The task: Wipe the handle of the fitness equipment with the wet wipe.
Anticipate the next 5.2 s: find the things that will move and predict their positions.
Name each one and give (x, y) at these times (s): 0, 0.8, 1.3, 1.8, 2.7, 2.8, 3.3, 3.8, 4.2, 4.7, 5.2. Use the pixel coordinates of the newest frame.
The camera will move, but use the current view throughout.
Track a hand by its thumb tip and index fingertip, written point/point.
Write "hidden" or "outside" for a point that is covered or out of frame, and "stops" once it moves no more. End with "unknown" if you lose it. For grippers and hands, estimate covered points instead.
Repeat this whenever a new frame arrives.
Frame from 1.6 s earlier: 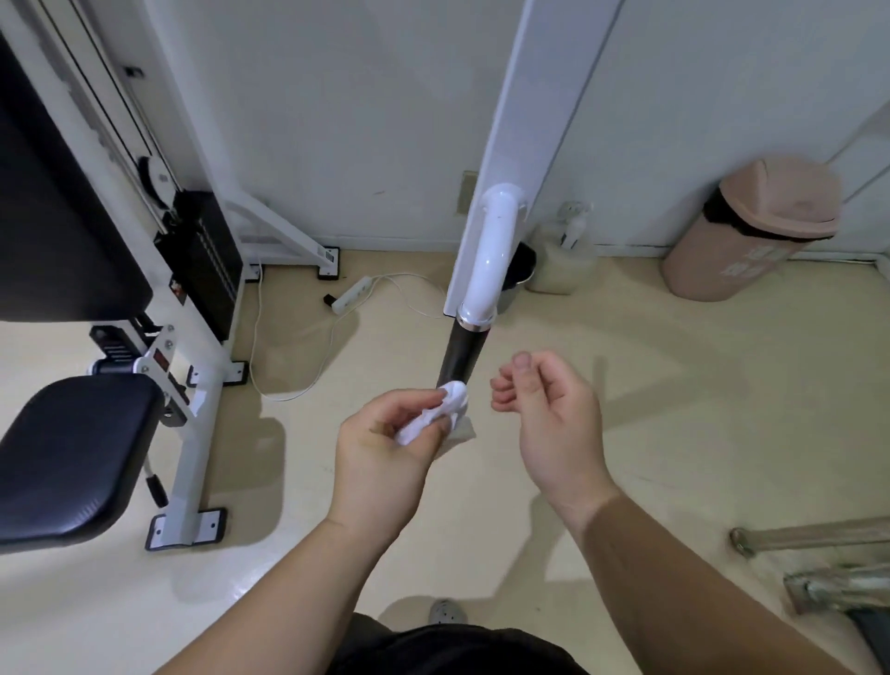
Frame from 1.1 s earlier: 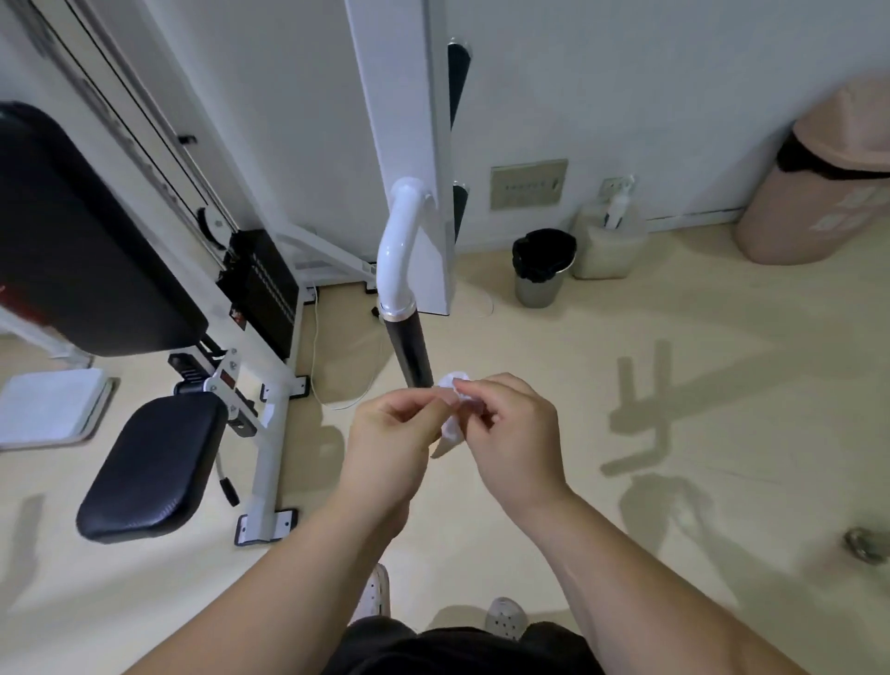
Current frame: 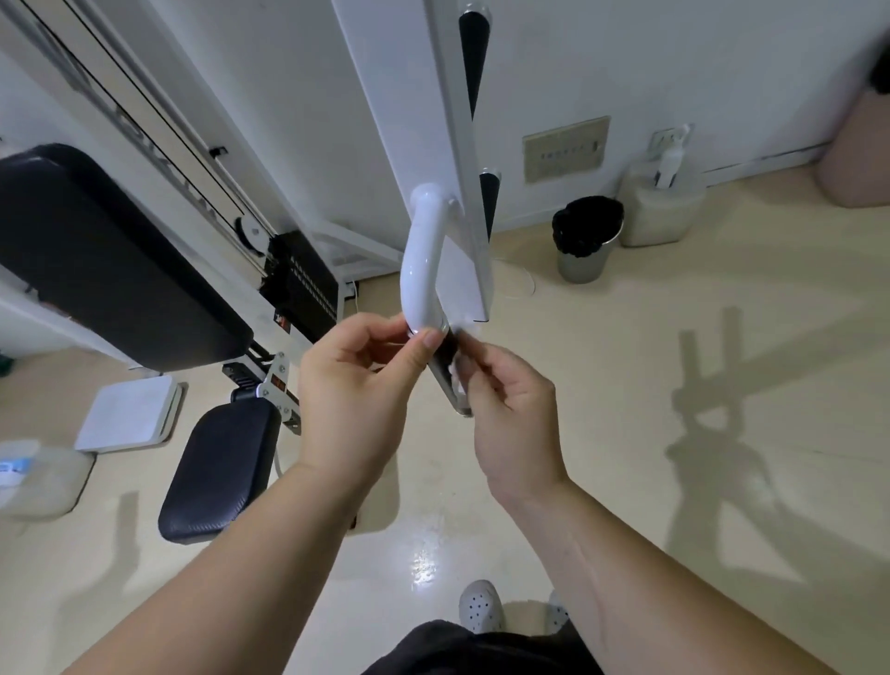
white wet wipe: (460, 365) (447, 376) (511, 399) (489, 431) (586, 315) (606, 284) (599, 183) (525, 159) (470, 154) (463, 192) (468, 203)
left hand: (434, 332)/(418, 328) (415, 328)/(400, 330) (426, 352)/(401, 315) (465, 409)/(442, 382) (567, 341)/(559, 331) (575, 306)/(560, 288) (534, 267)/(513, 263) (511, 262)/(499, 257) (508, 269)/(490, 257) (501, 258)/(487, 255) (514, 245)/(489, 261)
right hand: (461, 363)/(452, 340) (435, 366)/(434, 330) (511, 391)/(489, 387) (485, 401)/(464, 408) (585, 299)/(567, 276) (602, 271)/(587, 248) (584, 175)/(589, 172) (532, 157)/(515, 149) (484, 166)/(462, 165) (484, 184)/(465, 199) (482, 190)/(461, 193)

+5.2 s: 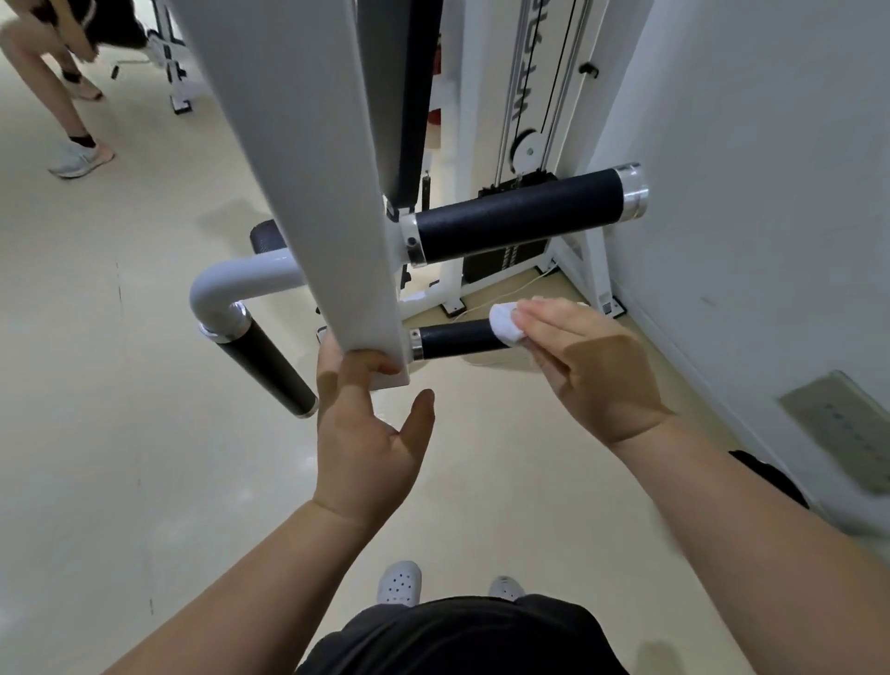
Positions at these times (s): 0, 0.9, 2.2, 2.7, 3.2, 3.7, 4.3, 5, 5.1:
white wet wipe: (508, 322) (471, 329) (458, 309) (484, 319) (502, 314) (488, 293) (522, 285) (523, 310) (530, 313)
left hand: (425, 390)/(393, 369) (406, 393)/(398, 377) (416, 393)/(410, 365) (379, 463)/(367, 433) (380, 448)/(389, 416) (355, 397)/(360, 383) (389, 412)/(411, 373) (460, 405)/(454, 322) (458, 414)/(448, 330)
right hand: (528, 330)/(520, 309) (486, 329)/(468, 319) (436, 350)/(421, 323) (439, 351)/(440, 330) (457, 334)/(470, 304) (448, 318)/(450, 288) (509, 308)/(503, 283) (537, 336)/(520, 311) (547, 319)/(536, 294)

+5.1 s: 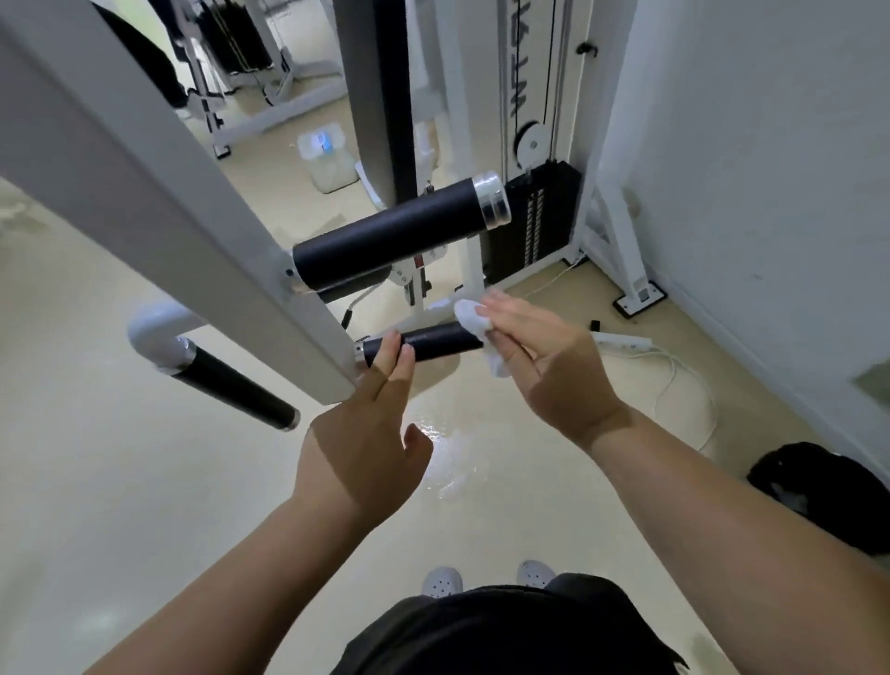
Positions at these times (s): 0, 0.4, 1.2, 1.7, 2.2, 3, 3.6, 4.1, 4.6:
white wet wipe: (477, 326) (445, 343) (433, 311) (378, 234) (362, 214) (337, 213) (346, 200) (375, 221) (386, 231)
left hand: (414, 432)/(399, 350) (390, 471)/(373, 391) (358, 417)/(361, 347) (348, 385)/(319, 281) (322, 370)/(311, 270) (283, 330)/(300, 287) (269, 300)/(296, 294) (275, 279)/(279, 237) (284, 287)/(295, 255)
right hand: (494, 330)/(483, 305) (463, 337)/(451, 318) (463, 321)/(454, 293) (401, 240)/(383, 207) (387, 238)/(356, 190) (359, 222)/(354, 184) (371, 215)/(379, 169) (369, 259)/(385, 218) (396, 257)/(394, 219)

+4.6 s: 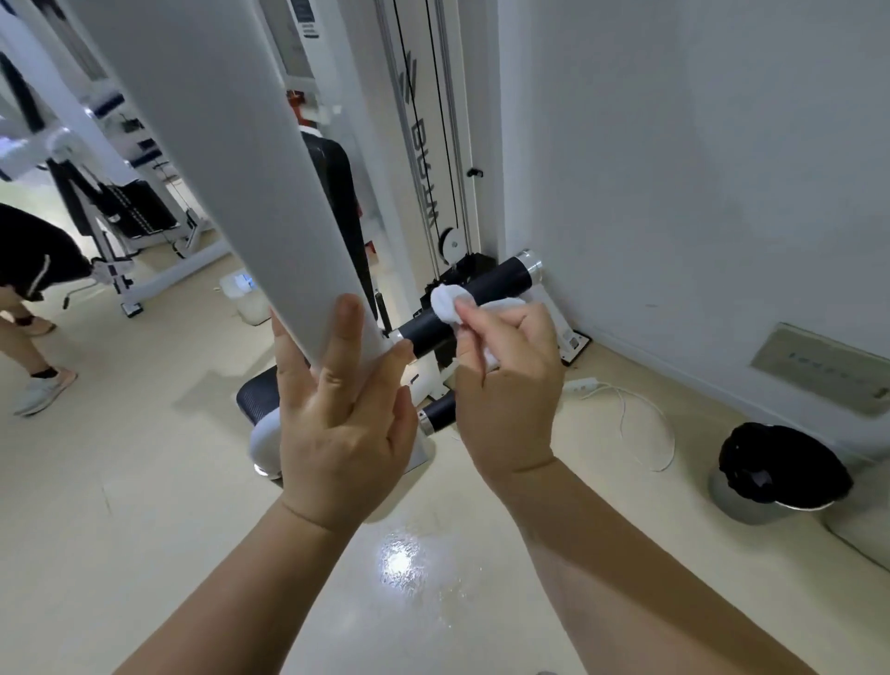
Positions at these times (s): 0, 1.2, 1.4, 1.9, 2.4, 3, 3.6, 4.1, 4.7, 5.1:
white wet wipe: (463, 309) (440, 367) (515, 317) (519, 310) (539, 243) (464, 286) (412, 337) (432, 324) (523, 260) (489, 287)
left hand: (389, 370)/(394, 344) (384, 403)/(401, 346) (376, 402)/(399, 344) (374, 402)/(397, 344) (380, 404)/(401, 353) (377, 396)/(397, 344) (377, 391)/(400, 346) (382, 399)/(401, 355) stops
right hand: (474, 326)/(468, 299) (459, 361)/(455, 354) (537, 310)/(539, 301) (538, 301)/(545, 289) (561, 260)/(545, 244) (467, 287)/(458, 278) (421, 323)/(417, 334) (454, 314)/(447, 310) (544, 262)/(543, 256) (494, 300)/(497, 287)

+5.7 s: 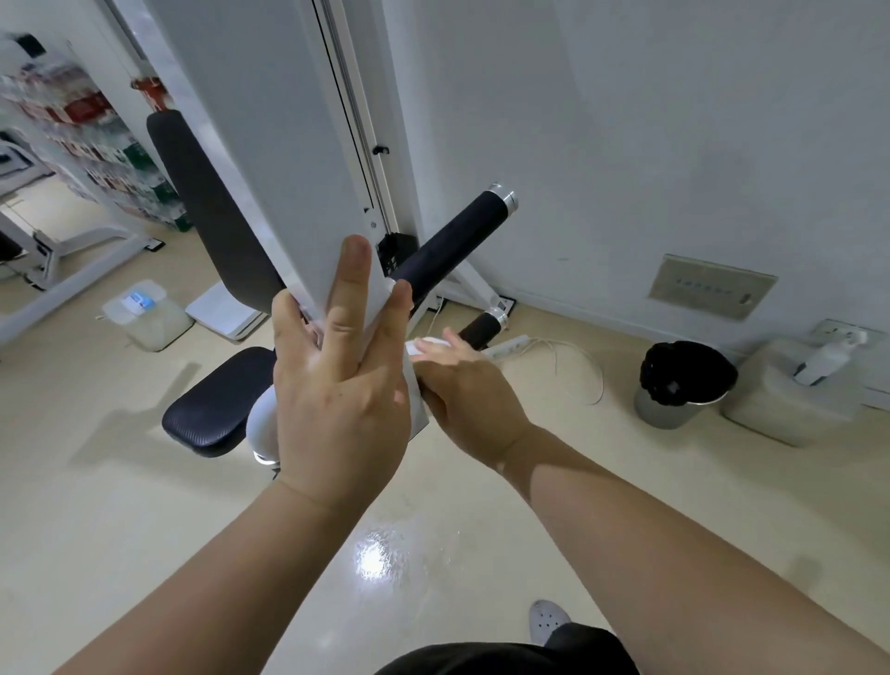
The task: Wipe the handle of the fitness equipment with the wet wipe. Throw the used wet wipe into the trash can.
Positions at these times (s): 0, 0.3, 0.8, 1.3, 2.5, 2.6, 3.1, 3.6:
white wet wipe: (428, 347) (467, 320) (438, 348) (427, 365) (851, 334) (885, 327) (886, 288) (853, 247)
left hand: (369, 334)/(385, 282) (372, 337)/(383, 288) (376, 345)/(382, 289) (378, 350)/(384, 293) (830, 343)/(844, 354) (858, 319)/outside (882, 291)/(888, 290) (815, 241)/(820, 250)
right hand: (424, 370)/(414, 372) (473, 340)/(457, 348) (444, 362)/(432, 367) (439, 368)/(432, 374) (864, 336)/(876, 316) outside outside/(884, 288) (846, 251)/(850, 248)

